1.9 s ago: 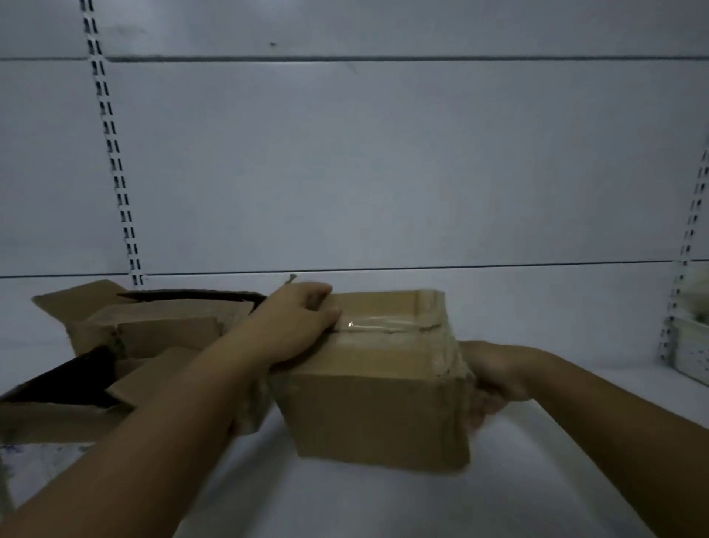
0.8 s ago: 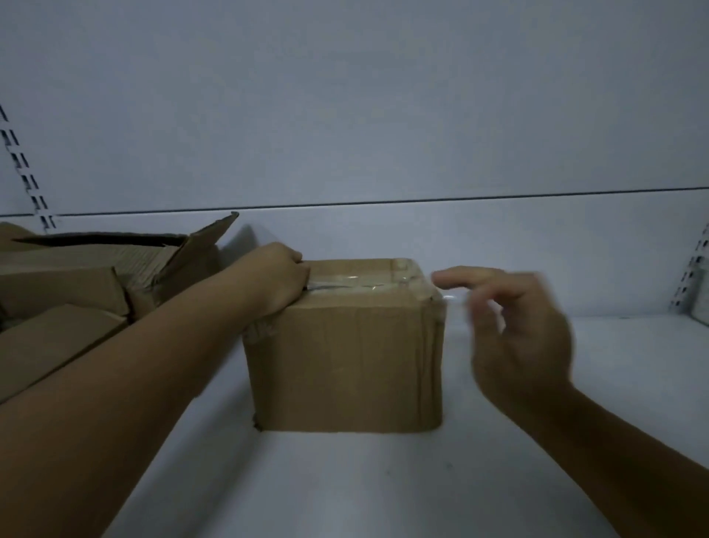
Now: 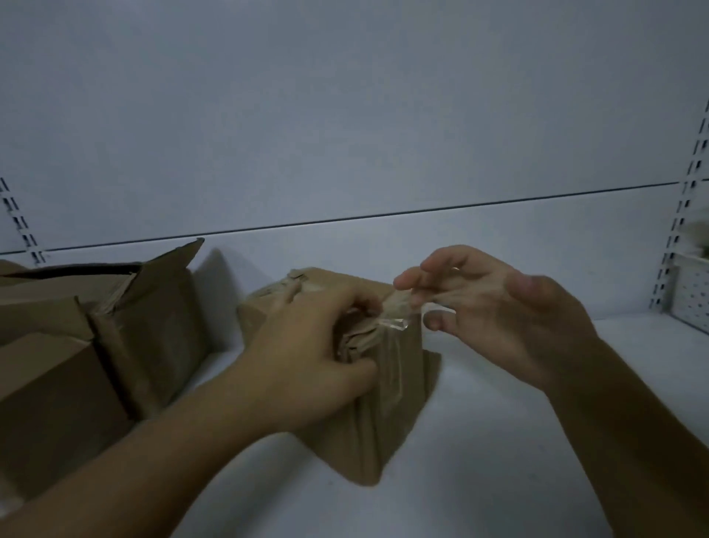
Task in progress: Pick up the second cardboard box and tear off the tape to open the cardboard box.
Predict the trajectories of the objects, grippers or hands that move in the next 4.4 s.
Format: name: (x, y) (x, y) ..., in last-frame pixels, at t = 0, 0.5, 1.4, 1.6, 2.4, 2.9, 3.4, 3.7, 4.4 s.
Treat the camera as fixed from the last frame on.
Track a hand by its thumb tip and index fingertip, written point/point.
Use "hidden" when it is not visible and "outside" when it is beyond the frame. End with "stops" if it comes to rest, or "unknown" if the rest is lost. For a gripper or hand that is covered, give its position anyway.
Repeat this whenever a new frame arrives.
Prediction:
worn cardboard box with label and small sticker: (360, 388) (309, 372) (318, 373) (317, 376) (325, 379) (318, 407) (302, 391) (307, 392) (309, 395)
strip of clear packing tape: (393, 319) (297, 329) (297, 329) (297, 329) (325, 347) (267, 351) (308, 313) (313, 324) (307, 323)
left hand: (382, 354)/(395, 305) (231, 352)/(262, 298) (253, 359)/(267, 332) (252, 358)/(268, 332) (260, 346)/(273, 332) (272, 343)/(281, 332) (248, 367)/(221, 318) (259, 425)/(256, 403) (264, 402)/(273, 418)
right hand: (512, 271)/(425, 263) (360, 341)/(358, 334) (367, 323)/(367, 352) (337, 376)/(343, 375) (365, 360)/(366, 377) (251, 308)/(265, 347) (275, 249)/(276, 259) (274, 245)/(273, 261) (277, 243)/(276, 257)

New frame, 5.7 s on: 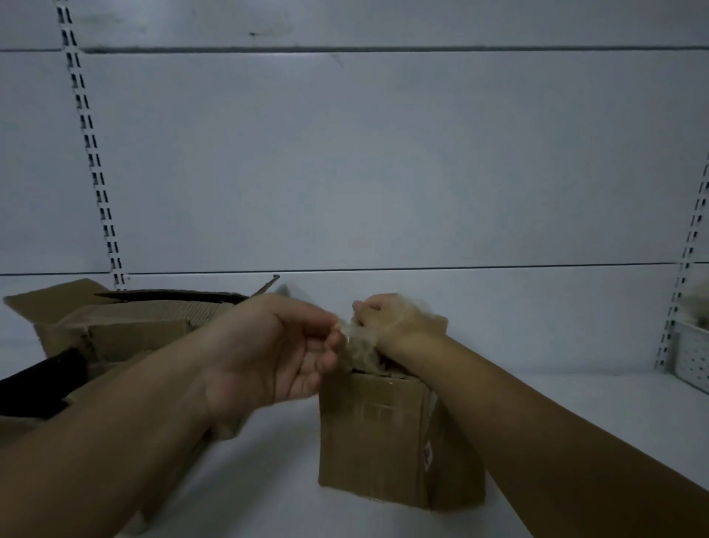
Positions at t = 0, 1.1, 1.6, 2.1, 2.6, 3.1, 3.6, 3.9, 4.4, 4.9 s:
worn cardboard box with label and small sticker: (388, 424) (386, 432) (414, 429) (378, 442) (384, 435) (382, 451) (375, 442) (372, 442) (373, 437) (372, 435)
strip of clear packing tape: (363, 342) (382, 307) (437, 285) (439, 296) (506, 321) (493, 291) (454, 330) (443, 324) stops
left hand: (342, 332)/(338, 336) (366, 369)/(367, 356) (384, 416)/(383, 382) (384, 322)/(384, 320) (398, 325)/(393, 336) (444, 318)/(436, 256) (440, 324)/(442, 331) (434, 321)/(439, 327) (425, 330)/(436, 327) (426, 326)/(437, 325)
right hand: (355, 296)/(353, 317) (377, 282)/(365, 291) (456, 239)/(442, 242) (469, 247)/(449, 242) (496, 343)/(470, 296) (489, 286)/(527, 269) (485, 353)/(465, 300) (425, 484)/(433, 442) (421, 425)/(429, 404) (423, 404)/(443, 424)

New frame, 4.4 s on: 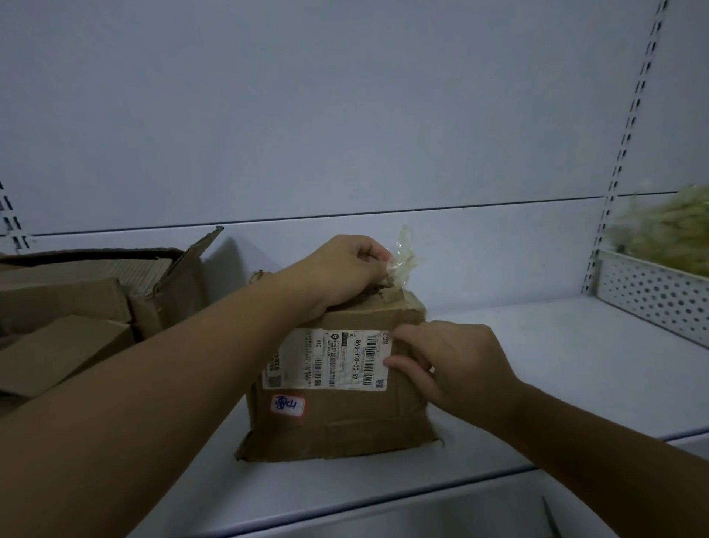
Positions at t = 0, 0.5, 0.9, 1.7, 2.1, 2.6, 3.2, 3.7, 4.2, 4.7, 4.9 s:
worn cardboard box with label and small sticker: (338, 375) (337, 373) (339, 374) (351, 362) (349, 353) (357, 361) (372, 351) (365, 311) hidden hidden hidden
strip of clear packing tape: (400, 260) (401, 259) (420, 264) (425, 274) (435, 269) (441, 282) (487, 244) (479, 230) (684, 162) outside (707, 227)
left hand: (384, 269)/(394, 265) (384, 265)/(395, 263) (395, 267)/(405, 256) (443, 287)/(401, 239) (419, 308)/(402, 248) (419, 315)/(404, 255) (448, 275)/(431, 272) (444, 226)/(446, 223) (608, 166)/(617, 172) outside/(708, 174) (686, 219)/(661, 241)
right hand: (384, 358)/(391, 339) (385, 336)/(405, 355) (453, 236)/(457, 259) (412, 239)/(409, 252) (440, 239)/(428, 254) (449, 250)/(429, 263) (506, 227)/(500, 230) (490, 206)/(471, 228) outside outside outside/(705, 233)

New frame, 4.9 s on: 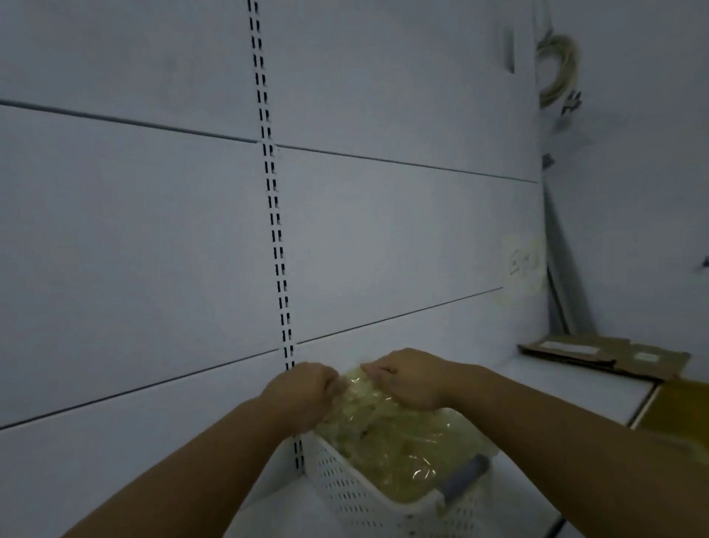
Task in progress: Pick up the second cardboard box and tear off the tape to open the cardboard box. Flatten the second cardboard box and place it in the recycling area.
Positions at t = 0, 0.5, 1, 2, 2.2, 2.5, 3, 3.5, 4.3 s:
left hand: (345, 373)/(335, 399) (346, 369)/(350, 394) (316, 340)/(308, 355) unknown
right hand: (366, 363)/(372, 382) (371, 372)/(362, 365) (362, 286)/(349, 304) outside outside unknown

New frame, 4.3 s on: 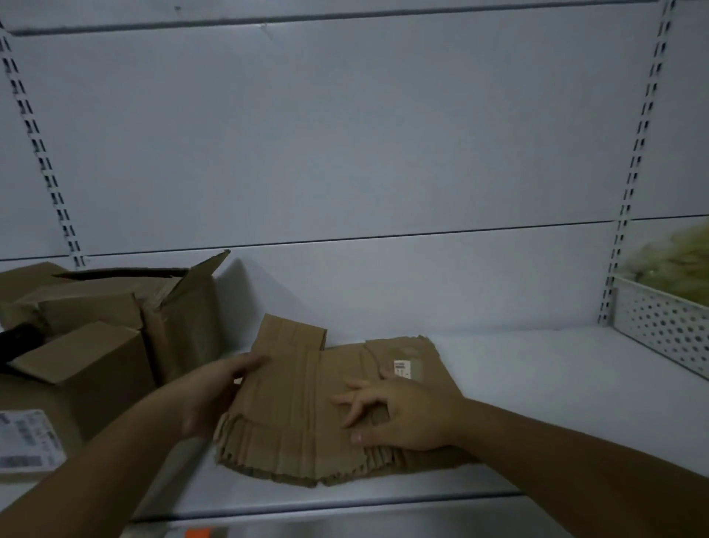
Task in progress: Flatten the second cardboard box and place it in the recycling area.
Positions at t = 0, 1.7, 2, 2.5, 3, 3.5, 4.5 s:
worn cardboard box with label and small sticker: (330, 408) outside outside outside outside outside outside
left hand: (269, 353)/(272, 376) outside outside outside outside outside outside
right hand: (349, 437)/(345, 431) outside outside unknown

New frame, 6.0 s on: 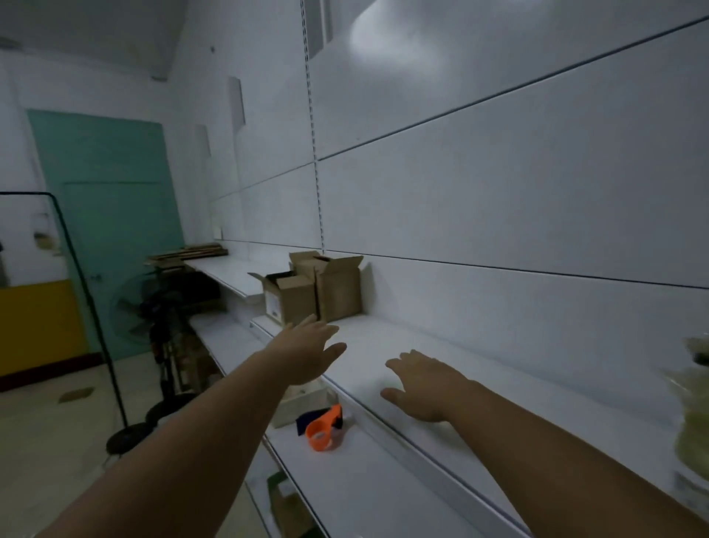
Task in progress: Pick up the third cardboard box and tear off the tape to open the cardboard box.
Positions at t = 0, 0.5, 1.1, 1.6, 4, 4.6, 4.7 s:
small cardboard box with white shipping label: (288, 298) (288, 298) (292, 304) (290, 308) (377, 325) (380, 335) (382, 337)
left hand: (344, 344)/(337, 321) (298, 323)/(301, 314) (278, 263)/(275, 274) (256, 260)/(263, 270) (329, 270)/(350, 276) (368, 287)/(373, 290) (368, 287)/(378, 278)
right hand: (380, 386)/(385, 355) (320, 340)/(331, 320) (304, 298)/(307, 283) (273, 292)/(285, 296) (405, 334)/(386, 336) (358, 299)/(365, 300) (362, 298)/(364, 302)

